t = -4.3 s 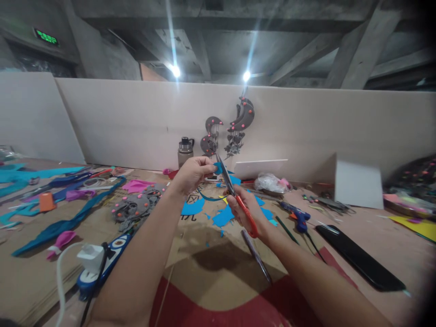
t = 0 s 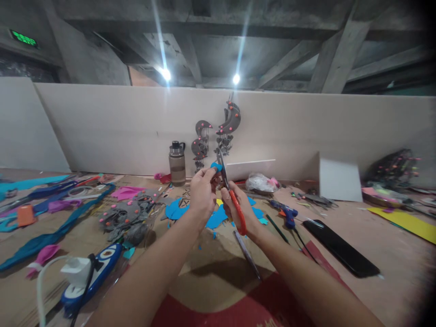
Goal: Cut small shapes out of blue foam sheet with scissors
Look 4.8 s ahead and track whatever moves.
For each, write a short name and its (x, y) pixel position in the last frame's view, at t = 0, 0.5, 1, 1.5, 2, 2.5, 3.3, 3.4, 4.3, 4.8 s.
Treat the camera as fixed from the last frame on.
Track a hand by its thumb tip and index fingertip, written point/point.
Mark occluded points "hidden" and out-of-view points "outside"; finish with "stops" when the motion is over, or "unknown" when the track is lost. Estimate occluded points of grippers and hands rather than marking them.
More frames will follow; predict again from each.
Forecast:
red and yellow handled scissors: (230, 195) (231, 195) (228, 194) (212, 244) (212, 259) stops
small blue foam cutout: (217, 167) (216, 167) (210, 162) (195, 151) (212, 158) (237, 173) (234, 177) stops
left hand: (218, 168)/(214, 172) (218, 167)/(213, 172) (211, 162)/(207, 167) (196, 152)/(193, 157) (213, 159)/(211, 160) (238, 175)/(234, 177) (234, 176)/(228, 177) (234, 178)/(227, 177) (234, 176)/(231, 178) (236, 179)/(233, 176)
right hand: (220, 190)/(219, 193) (219, 191)/(224, 195) (217, 190)/(221, 198) (217, 254)/(208, 241) (216, 197)/(211, 198) (239, 174)/(238, 178) (239, 175)/(240, 179) (239, 176)/(239, 179) (235, 180)/(236, 180) (236, 179)/(237, 180)

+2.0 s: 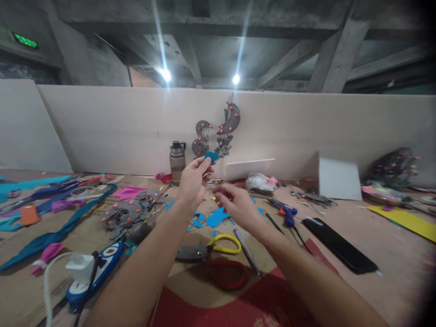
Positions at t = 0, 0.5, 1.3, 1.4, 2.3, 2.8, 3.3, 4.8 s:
small blue foam cutout: (212, 157) (234, 171) (231, 176) (231, 176) (231, 178) (232, 176) (231, 175) (232, 179)
left hand: (213, 158)/(211, 159) (238, 174)/(234, 176) (234, 175)/(228, 176) (234, 177)/(227, 176) (233, 175)/(230, 177) (236, 178)/(233, 175) (236, 177)/(231, 175) (233, 176)/(231, 179)
right hand: (216, 195)/(212, 196) (238, 172)/(238, 176) (239, 174)/(240, 178) (238, 175)/(238, 177) (235, 178)/(236, 179) (236, 177)/(237, 179) (237, 174)/(237, 179) (236, 178)/(239, 182)

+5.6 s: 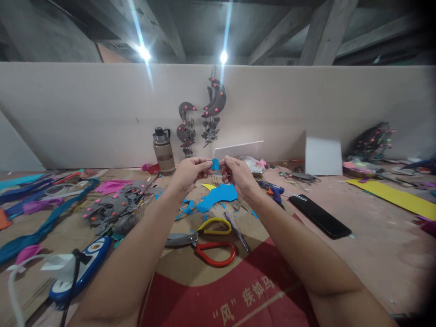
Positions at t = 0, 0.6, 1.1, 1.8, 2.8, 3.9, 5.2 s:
small blue foam cutout: (215, 164) (215, 162) (215, 163) (218, 163) (256, 213) stops
thin blue foam offcut: (186, 209) (186, 209) (186, 209) (186, 209) (186, 209) (186, 181) outside
left hand: (215, 163)/(212, 164) (215, 161)/(213, 162) (216, 163)/(214, 162) (220, 164)/(218, 164) (212, 165)/(210, 169) (156, 175)/(158, 175) (216, 208)/(214, 199)
right hand: (223, 156)/(221, 166) (217, 164)/(220, 171) (220, 165)/(221, 169) (222, 166)/(224, 169) (247, 187)/(250, 187) (198, 186)/(200, 190) outside

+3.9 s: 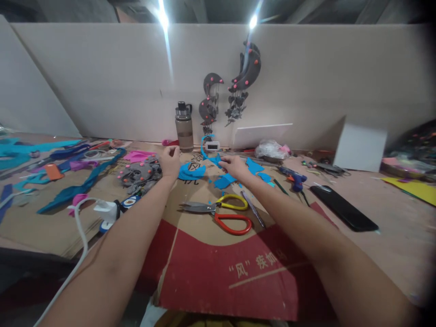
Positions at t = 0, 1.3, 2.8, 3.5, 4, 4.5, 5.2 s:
red and yellow handled scissors: (218, 211) (218, 211) (218, 211) (235, 203) (242, 179) (241, 185) (241, 185)
large jagged blue foam sheet: (235, 174) (235, 174) (232, 151) (198, 125) (199, 128) (199, 131) (186, 114)
thin blue foam offcut: (210, 154) (285, 319) hidden hidden (278, 323) stops
left hand: (178, 149)/(179, 149) (232, 187)/(230, 178) (209, 164)/(209, 160) (197, 147)/(195, 148) (213, 155)/(210, 155) (206, 146)/(206, 148) (200, 142)/(200, 144)
right hand: (217, 164)/(219, 168) (278, 306)/(279, 315) (237, 227)/(232, 225) (238, 205)/(237, 192) (246, 177)/(251, 172) (228, 186)/(228, 188) unknown

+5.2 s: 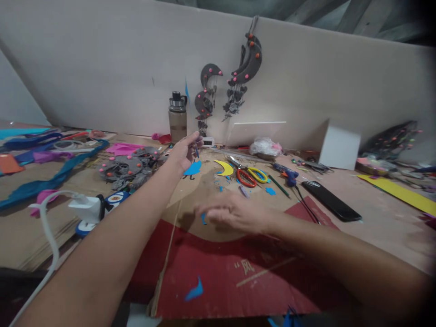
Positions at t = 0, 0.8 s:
large jagged blue foam sheet: (187, 98) (217, 131)
left hand: (199, 133)/(198, 136) (223, 154)/(214, 149)

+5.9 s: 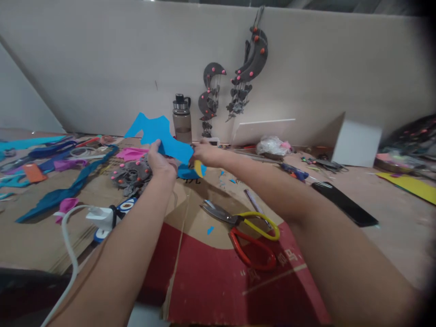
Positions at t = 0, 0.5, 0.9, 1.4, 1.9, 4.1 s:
large jagged blue foam sheet: hidden (175, 139) (176, 139) (178, 140) (179, 142) (183, 142)
right hand: (199, 163)/(195, 165) (236, 156)/(234, 156) (234, 169)/(236, 165) (236, 172)/(234, 170) (234, 184)/(234, 182) outside

